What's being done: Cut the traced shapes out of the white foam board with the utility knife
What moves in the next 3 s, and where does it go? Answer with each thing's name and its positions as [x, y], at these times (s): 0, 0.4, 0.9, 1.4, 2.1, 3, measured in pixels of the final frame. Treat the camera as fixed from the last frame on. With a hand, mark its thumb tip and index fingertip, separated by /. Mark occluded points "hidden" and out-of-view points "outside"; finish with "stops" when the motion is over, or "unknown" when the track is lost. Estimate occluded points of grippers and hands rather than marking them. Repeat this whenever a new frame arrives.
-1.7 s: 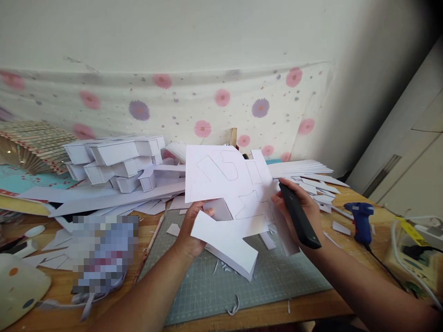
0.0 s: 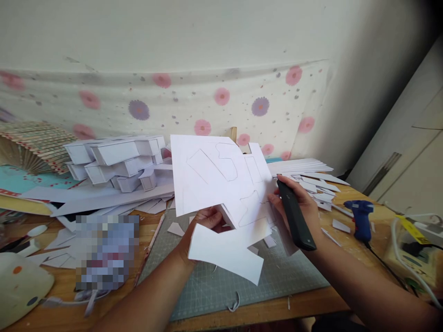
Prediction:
white foam board with traced shapes: [225, 197] [234, 191] [227, 194] [225, 197] [224, 200] [224, 202]
left hand: [224, 212]/[225, 206] [208, 198]/[205, 195] [225, 210]/[225, 217] [224, 209]/[223, 214] [222, 211]/[223, 217] [216, 206]/[219, 206]
right hand: [270, 195]/[277, 178] [275, 192]/[282, 177] [271, 195]/[278, 179] [267, 198]/[273, 181] [265, 200]/[271, 183] [264, 201]/[269, 184]

